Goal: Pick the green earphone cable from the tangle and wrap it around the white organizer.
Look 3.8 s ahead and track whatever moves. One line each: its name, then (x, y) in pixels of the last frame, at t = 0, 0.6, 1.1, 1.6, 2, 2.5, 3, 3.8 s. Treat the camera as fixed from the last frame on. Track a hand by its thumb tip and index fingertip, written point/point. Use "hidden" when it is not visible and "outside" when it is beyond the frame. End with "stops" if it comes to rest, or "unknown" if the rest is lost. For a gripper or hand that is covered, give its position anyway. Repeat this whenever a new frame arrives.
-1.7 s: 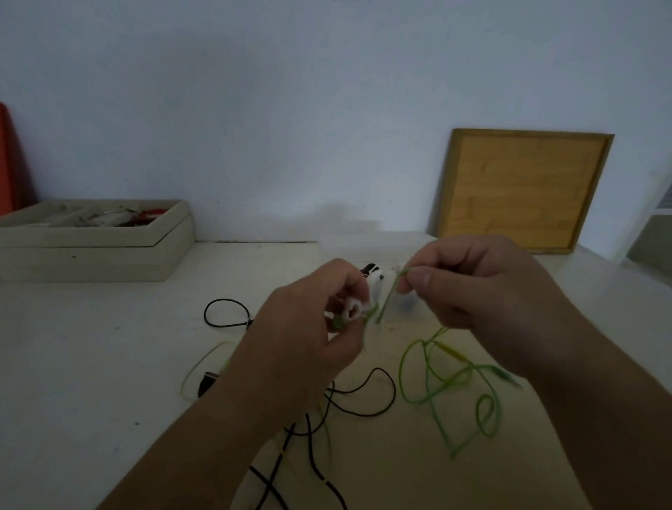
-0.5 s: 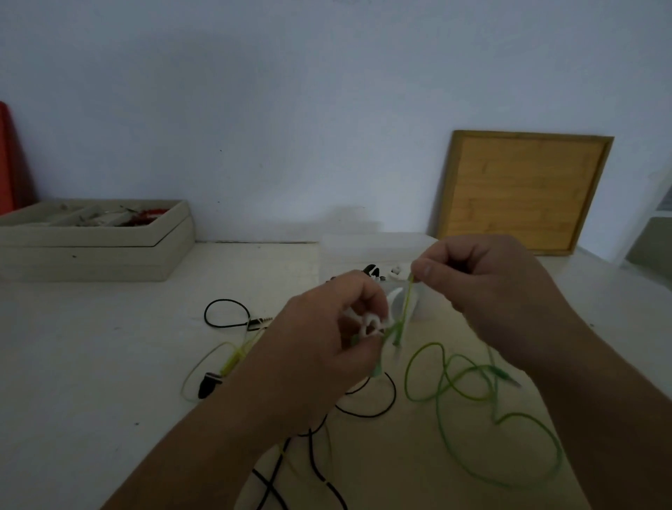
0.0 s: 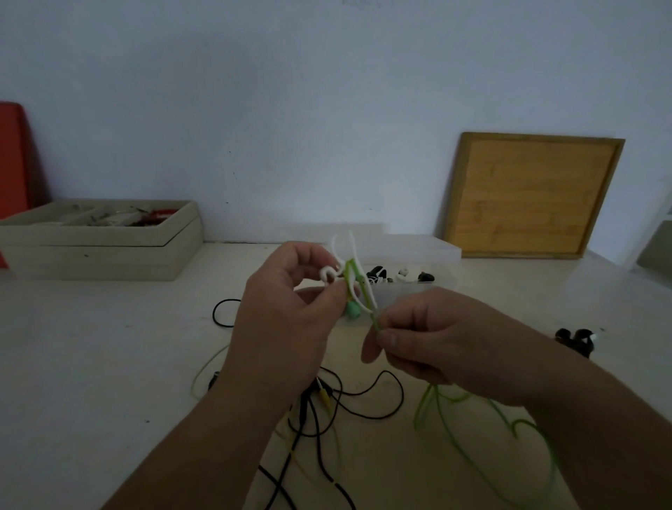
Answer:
green earphone cable: (430, 389) (437, 359) (435, 358) (427, 383) (430, 369) (438, 362) (424, 385) (411, 355)
white cable organizer: (350, 280) (379, 320) (397, 331) (329, 274) (360, 305) (406, 332) (352, 285) (367, 316)
left hand: (343, 282)/(342, 272) (374, 328)/(378, 320) (381, 339)/(386, 328) (320, 275)/(317, 272) (358, 310)/(357, 307) (391, 346)/(397, 336) (350, 289)/(344, 280) (362, 317)/(370, 313)
right hand: (375, 331)/(368, 363) (402, 301)/(404, 311) (405, 288)/(405, 297) (376, 304)/(365, 335) (385, 308)/(367, 316) (428, 266)/(416, 272) (369, 316)/(357, 340) (397, 329)/(396, 344)

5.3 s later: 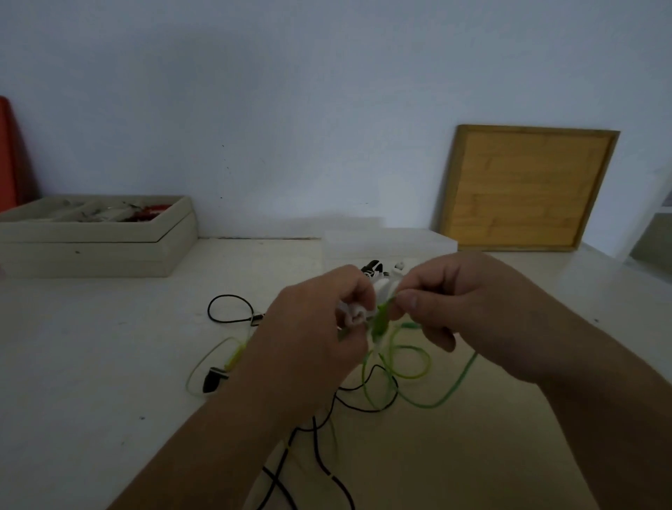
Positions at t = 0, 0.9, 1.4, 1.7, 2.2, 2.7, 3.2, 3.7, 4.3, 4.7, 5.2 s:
green earphone cable: (391, 347) (379, 320) (378, 288) (314, 260) (345, 285) (399, 329) (399, 295) (349, 280) (391, 328) (400, 297) (288, 254)
white cable organizer: (373, 313) (303, 255) (282, 256) (308, 264) (338, 283) (391, 320) (392, 294) (343, 280) (382, 321) (393, 296) (281, 257)
left hand: (367, 321)/(373, 313) (302, 263)/(296, 256) (279, 258)/(273, 252) (305, 270)/(300, 259) (334, 291)/(329, 279) (382, 329)/(389, 321) (384, 307)/(383, 293) (337, 286)/(335, 277) (377, 325)/(381, 320) (380, 307)/(381, 294) (276, 260)/(275, 253)
right hand: (395, 295)/(391, 319) (396, 326)/(378, 335) (444, 307)/(461, 338) (451, 335)/(419, 286) (360, 308)/(364, 339) (396, 261)/(402, 287) (395, 285)/(381, 306) (373, 313)/(369, 346) (404, 276)/(404, 283) (390, 289)/(383, 313) (450, 351)/(437, 352)

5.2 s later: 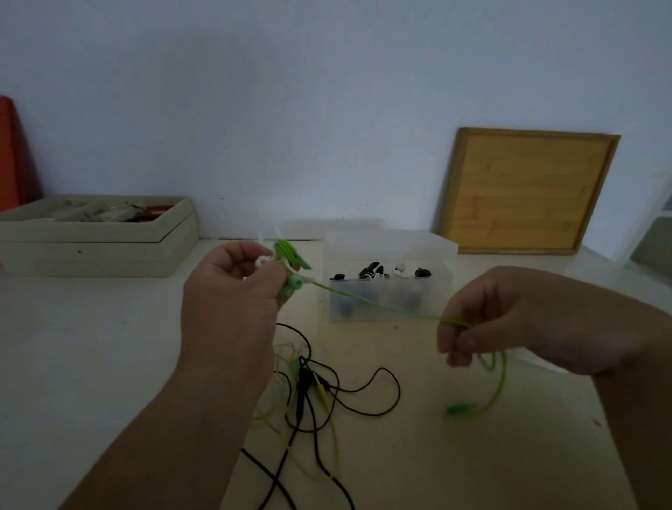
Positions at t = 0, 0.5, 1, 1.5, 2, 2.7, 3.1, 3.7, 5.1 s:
green earphone cable: (290, 256) (275, 248) (288, 253) (336, 262) (348, 277) (405, 300) (335, 275) (383, 313) (341, 256)
white cable organizer: (282, 259) (268, 253) (282, 256) (330, 265) (339, 276) (399, 298) (329, 276) (373, 311) (336, 259)
left hand: (278, 261)/(277, 254) (264, 254)/(262, 246) (274, 255)/(274, 247) (326, 277)/(324, 265) (337, 289)/(339, 276) (388, 307)/(388, 297) (326, 285)/(325, 271) (367, 313)/(374, 306) (329, 270)/(326, 258)
right hand: (450, 353)/(437, 354) (481, 304)/(460, 308) (492, 271)/(465, 248) (370, 311)/(361, 332) (371, 303)/(358, 325) (412, 255)/(408, 284) (369, 332)/(361, 358) (393, 284)/(394, 306) (406, 375)/(379, 387)

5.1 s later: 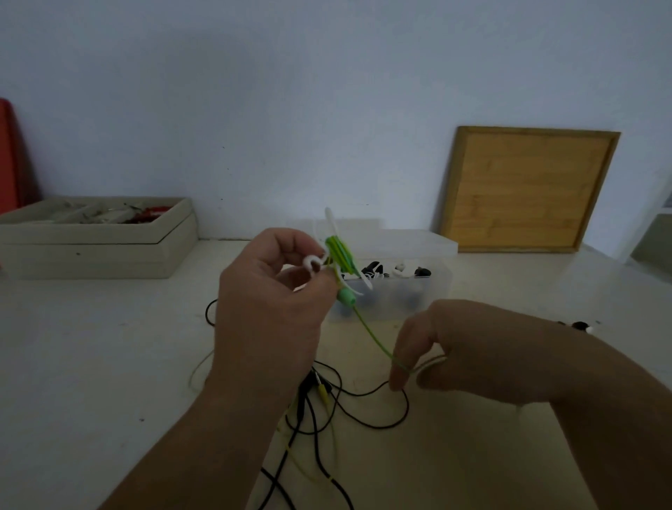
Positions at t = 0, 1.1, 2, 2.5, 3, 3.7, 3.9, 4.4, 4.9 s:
green earphone cable: (340, 256) (338, 275) (381, 282) (359, 286) (394, 319) (372, 274) (351, 272) (368, 309) (370, 302)
white cable organizer: (335, 259) (331, 276) (375, 283) (353, 286) (385, 315) (366, 275) (345, 274) (358, 305) (360, 295)
left hand: (328, 270)/(325, 258) (325, 286)/(323, 276) (370, 291)/(366, 281) (349, 296)/(350, 286) (375, 318)/(385, 313) (363, 286)/(358, 274) (344, 281)/(339, 271) (357, 308)/(362, 303) (377, 313)/(396, 279)
right hand: (406, 375)/(379, 387) (395, 314)/(390, 350) (382, 302)/(380, 338) (382, 320)/(374, 352) (397, 281)/(403, 297) (374, 294)/(370, 331) (374, 316)/(350, 334) (375, 308)/(368, 317) (392, 286)/(381, 285)

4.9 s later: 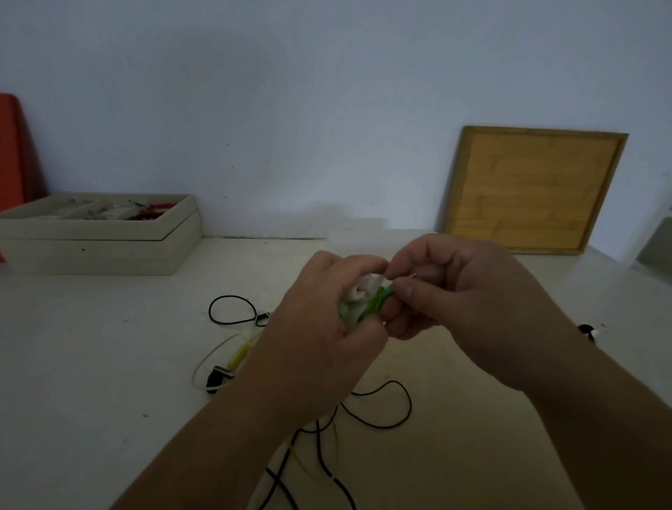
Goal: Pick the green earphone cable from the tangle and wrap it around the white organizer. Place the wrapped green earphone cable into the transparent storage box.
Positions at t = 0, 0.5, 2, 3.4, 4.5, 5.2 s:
green earphone cable: (374, 302) (376, 305) (377, 291) (352, 311) (377, 260) (353, 256)
white cable organizer: (364, 294) (370, 292) (375, 295) (362, 322) (375, 267) (349, 262)
left hand: (381, 312)/(400, 278) (374, 304)/(376, 262) (381, 323)/(376, 262) (351, 317)/(356, 292) (355, 249)/(350, 257) (301, 283)/(308, 285)
right hand: (396, 286)/(385, 284) (393, 294)/(394, 295) (393, 286)/(389, 285) (424, 279)/(415, 284) (430, 290)/(411, 234) (410, 291)/(405, 249)

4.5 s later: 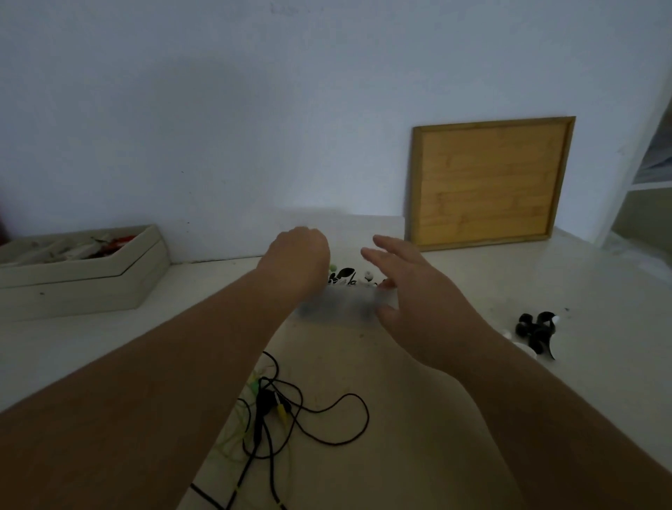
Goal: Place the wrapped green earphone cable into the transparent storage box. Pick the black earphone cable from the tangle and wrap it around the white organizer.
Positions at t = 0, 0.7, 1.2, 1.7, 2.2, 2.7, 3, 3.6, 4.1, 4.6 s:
green earphone cable: (333, 271) (307, 271) stops
white cable organizer: (332, 279) (303, 277) stops
black earphone cable: (270, 410) (270, 410) (242, 435) (232, 425) (250, 436) (262, 379) (258, 374) (255, 367) (254, 378) (269, 369)
pale yellow earphone cable: (242, 415) (242, 415) (196, 412) (174, 421) (117, 397) (117, 397) (117, 397) (223, 391) (226, 417) (186, 440)
left hand: (312, 262)/(306, 271) (247, 306)/(256, 307) (251, 415)/(265, 367) (182, 361)/(187, 353) (275, 403)/(259, 410) (273, 334)/(283, 324) (297, 357)/(286, 349) (247, 310)/(252, 329) (253, 403)/(255, 364) (236, 310)/(255, 322)
right hand: (382, 296)/(358, 243) (362, 300)/(353, 259) (322, 402)/(329, 407) (338, 290)/(347, 293) (325, 355)/(321, 359) (285, 351)/(283, 359) (291, 331)/(285, 335) (338, 314)/(335, 308) (369, 291)/(366, 288) (351, 302)/(361, 326)

